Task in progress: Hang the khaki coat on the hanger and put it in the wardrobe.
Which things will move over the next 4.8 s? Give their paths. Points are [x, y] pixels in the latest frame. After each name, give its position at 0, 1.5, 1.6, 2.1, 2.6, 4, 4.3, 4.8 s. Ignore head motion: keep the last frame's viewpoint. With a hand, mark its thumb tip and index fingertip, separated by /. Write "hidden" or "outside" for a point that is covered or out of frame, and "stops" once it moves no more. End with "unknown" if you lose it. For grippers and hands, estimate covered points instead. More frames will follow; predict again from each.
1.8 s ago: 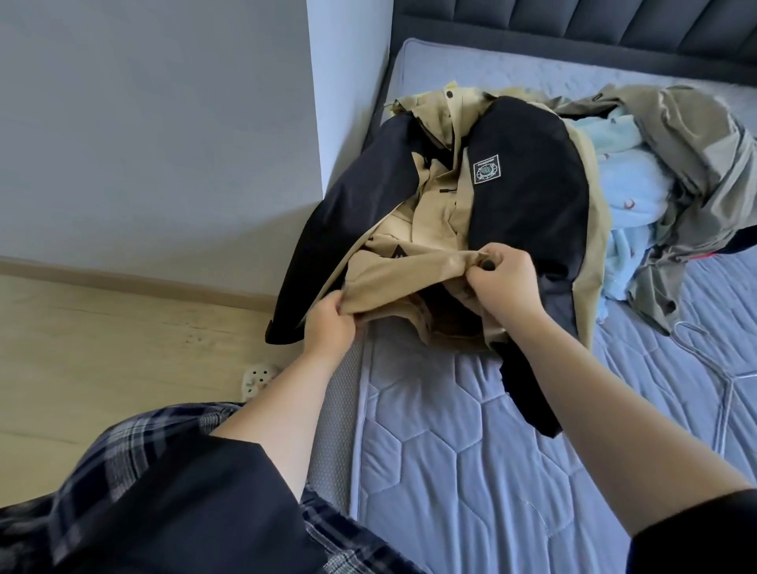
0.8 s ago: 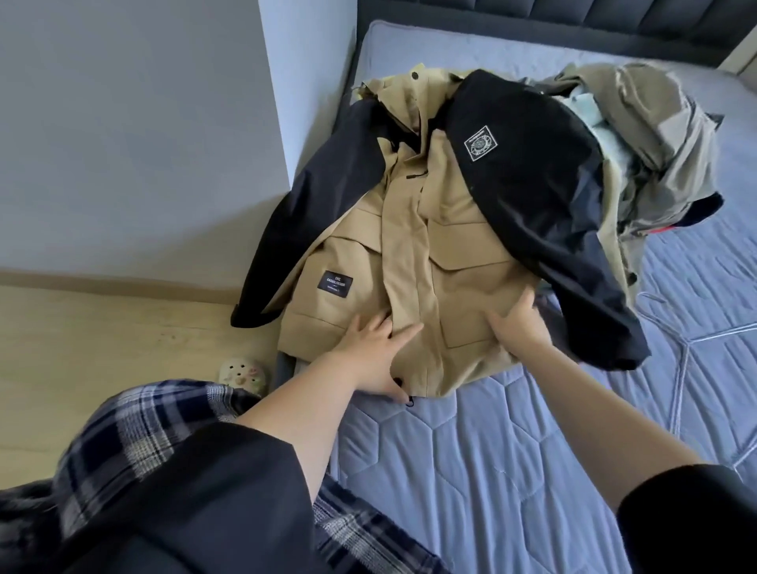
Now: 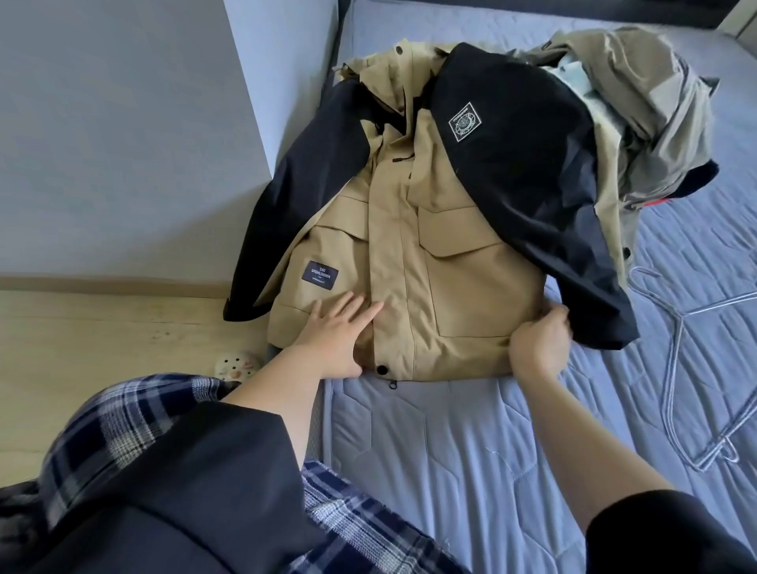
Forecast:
khaki and black coat: [414, 219] [403, 199] [400, 200] [406, 231] [410, 226] [413, 229] [411, 232] [399, 236]
white wire hanger: [704, 349] [704, 349] [704, 349] [704, 349] [704, 349] [657, 208] [495, 150] [405, 266]
left hand: [357, 364]/[378, 297] [267, 288]/[273, 276] [272, 294]/[279, 295] [362, 310]/[363, 283] [453, 330]/[447, 297] [478, 340]/[478, 331] [415, 322]/[422, 323] [324, 295]/[325, 286]
right hand: [545, 330]/[550, 313] [388, 260]/[405, 268] [397, 261]/[415, 270] [404, 321]/[400, 294] [549, 325]/[558, 283] [600, 287]/[594, 276] [516, 251]/[503, 243] [450, 268]/[457, 254]

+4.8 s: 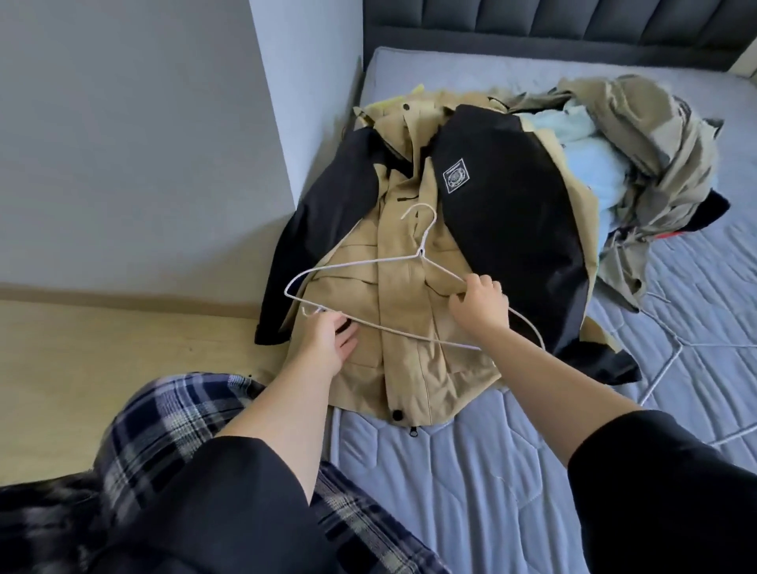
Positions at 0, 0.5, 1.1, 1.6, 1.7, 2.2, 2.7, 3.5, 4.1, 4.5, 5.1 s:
khaki and black coat: [414, 260] [414, 260] [414, 260] [414, 260] [414, 260] [414, 260] [408, 269] [413, 291] [411, 274] [408, 267] [408, 265]
white wire hanger: [414, 290] [395, 268] [438, 242] [460, 285] [459, 287] [451, 273] [406, 276] [431, 326] [421, 263] [415, 239] [414, 233]
left hand: [338, 315]/[340, 307] [345, 282]/[354, 287] [351, 261]/[365, 270] [357, 236]/[361, 234] [371, 234]/[373, 243] [380, 232]/[381, 243] [358, 244]/[368, 253] [368, 239]/[341, 209] [352, 217]/[352, 229] [346, 214]/[351, 233] [342, 220]/[348, 224]
right hand: [459, 294]/[466, 281] [427, 242]/[436, 259] [449, 199]/[456, 203] [466, 243]/[465, 245] [462, 244]/[460, 246] [466, 232]/[456, 234] [396, 231]/[414, 229] [411, 275]/[435, 283] [404, 203]/[398, 176] [400, 198]/[393, 161] [401, 193]/[403, 158]

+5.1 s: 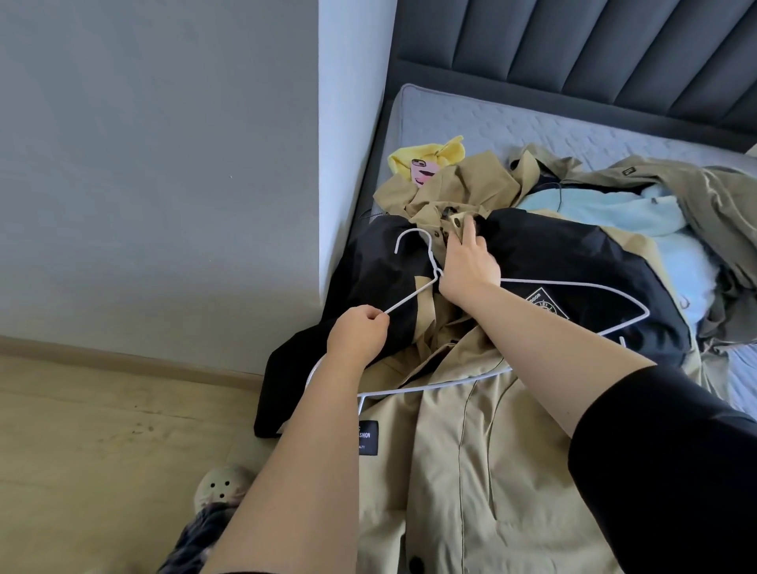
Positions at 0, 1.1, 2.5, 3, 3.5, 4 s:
khaki and black coat: [455, 373] [549, 496] outside [543, 559] [537, 535] outside
white wire hanger: [455, 320] [514, 405] [615, 277] [585, 282] [545, 305] [549, 344]
left hand: [380, 310]/[383, 312] [399, 290]/[414, 295] [289, 340]/[298, 365] [263, 349]/[281, 373] [254, 328]/[269, 326] [308, 288]/[323, 267]
right hand: [450, 275]/[455, 233] [524, 331]/[519, 339] [695, 173]/[675, 198] [652, 216]/[636, 216] [533, 255]/[589, 217] [554, 265]/[576, 324]

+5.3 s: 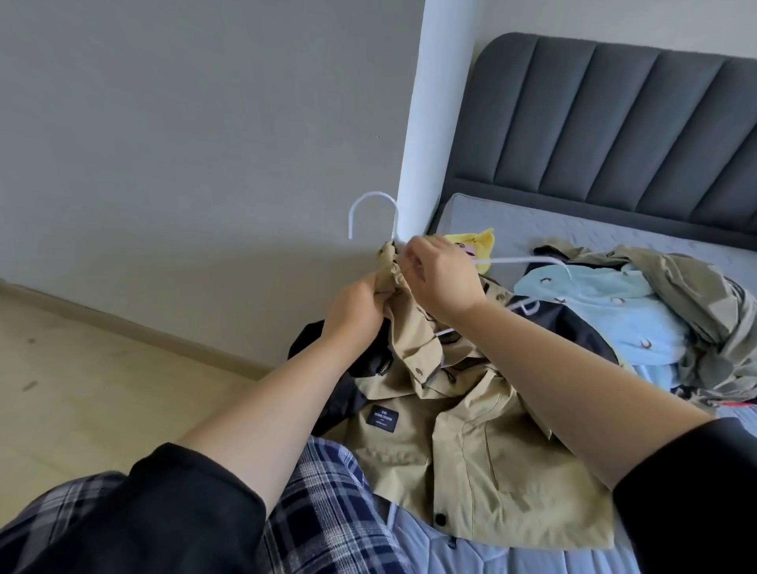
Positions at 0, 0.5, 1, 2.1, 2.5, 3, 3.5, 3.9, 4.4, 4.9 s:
khaki and black coat: [455, 396] [454, 398] [460, 395] [349, 255] [104, 125] outside [54, 206] [91, 236] [104, 247] [124, 272]
white wire hanger: [420, 278] [389, 273] [374, 294] outside outside outside outside [3, 8] [64, 73] [84, 87]
left hand: [383, 286]/[387, 287] [349, 288]/[350, 297] [324, 302]/[322, 307] [218, 7]/[234, 31] outside outside outside outside [64, 177]/[56, 195] [26, 80]/outside
right hand: [403, 256]/[414, 268] [466, 291]/[465, 293] [526, 242]/[515, 261] outside outside outside outside [133, 55]/[120, 50] [170, 97]/[153, 94] [171, 95]/[174, 93]

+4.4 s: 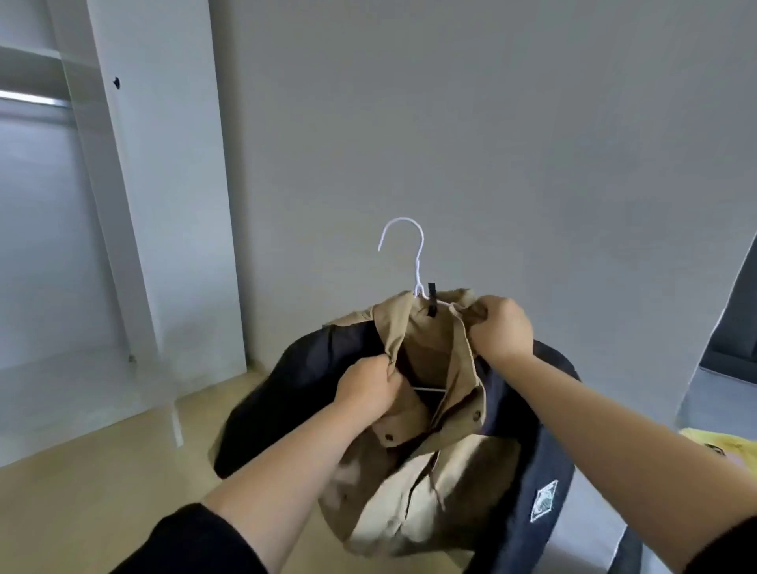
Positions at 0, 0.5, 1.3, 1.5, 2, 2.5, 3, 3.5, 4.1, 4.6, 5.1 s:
khaki and black coat: [414, 438] [428, 468] [414, 462] [423, 472] [441, 494] [450, 506] [453, 512] [445, 513] [436, 515] [440, 515] [425, 508]
white wire hanger: [420, 308] [431, 318] [427, 313] [452, 328] [453, 342] [451, 353] [461, 342] [461, 352] [459, 334] [472, 325] [452, 317]
left hand: [398, 374]/[389, 385] [399, 313]/[377, 329] [399, 323]/[386, 335] [421, 336]/[414, 341] [445, 324]/[423, 340] [447, 347]/[437, 351] [445, 368]/[447, 367] [433, 359]/[413, 375] [440, 336]/[407, 352] [423, 341]/[440, 360] [425, 335]/[422, 346]
right hand: [482, 325]/[476, 327] [481, 321]/[493, 328] [437, 379]/[465, 396] [477, 307]/[486, 334] [462, 340]/[475, 363] [485, 340]/[471, 349] [492, 340]/[494, 348] [475, 332]/[468, 351] [483, 353]/[477, 355] [456, 357]/[480, 361] [455, 349]/[465, 372]

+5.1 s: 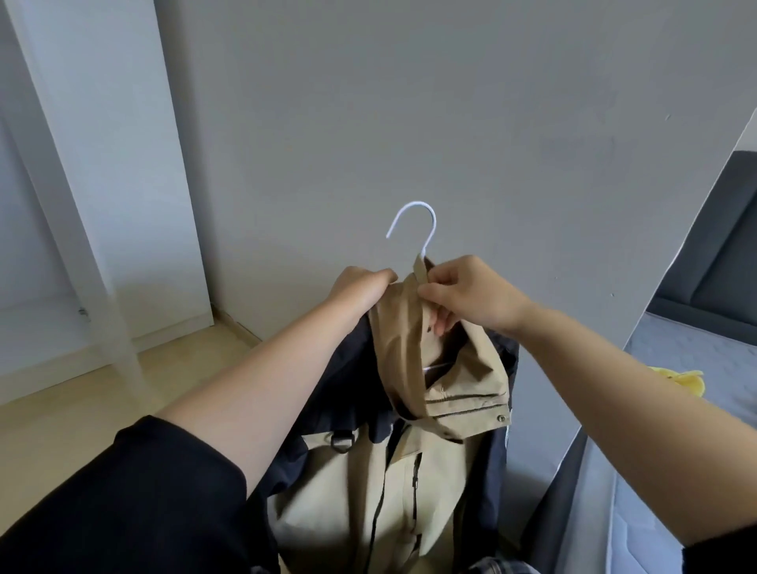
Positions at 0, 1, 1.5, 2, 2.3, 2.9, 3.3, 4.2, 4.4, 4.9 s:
khaki and black coat: [390, 438] [455, 370] outside outside outside outside outside outside outside outside
white wire hanger: [422, 260] [468, 179] outside outside outside [666, 485] stops
left hand: [394, 275]/[390, 287] [435, 188]/[431, 183] outside outside [743, 446]/outside outside outside outside outside outside
right hand: [423, 287]/[432, 309] [551, 195]/[551, 195] unknown

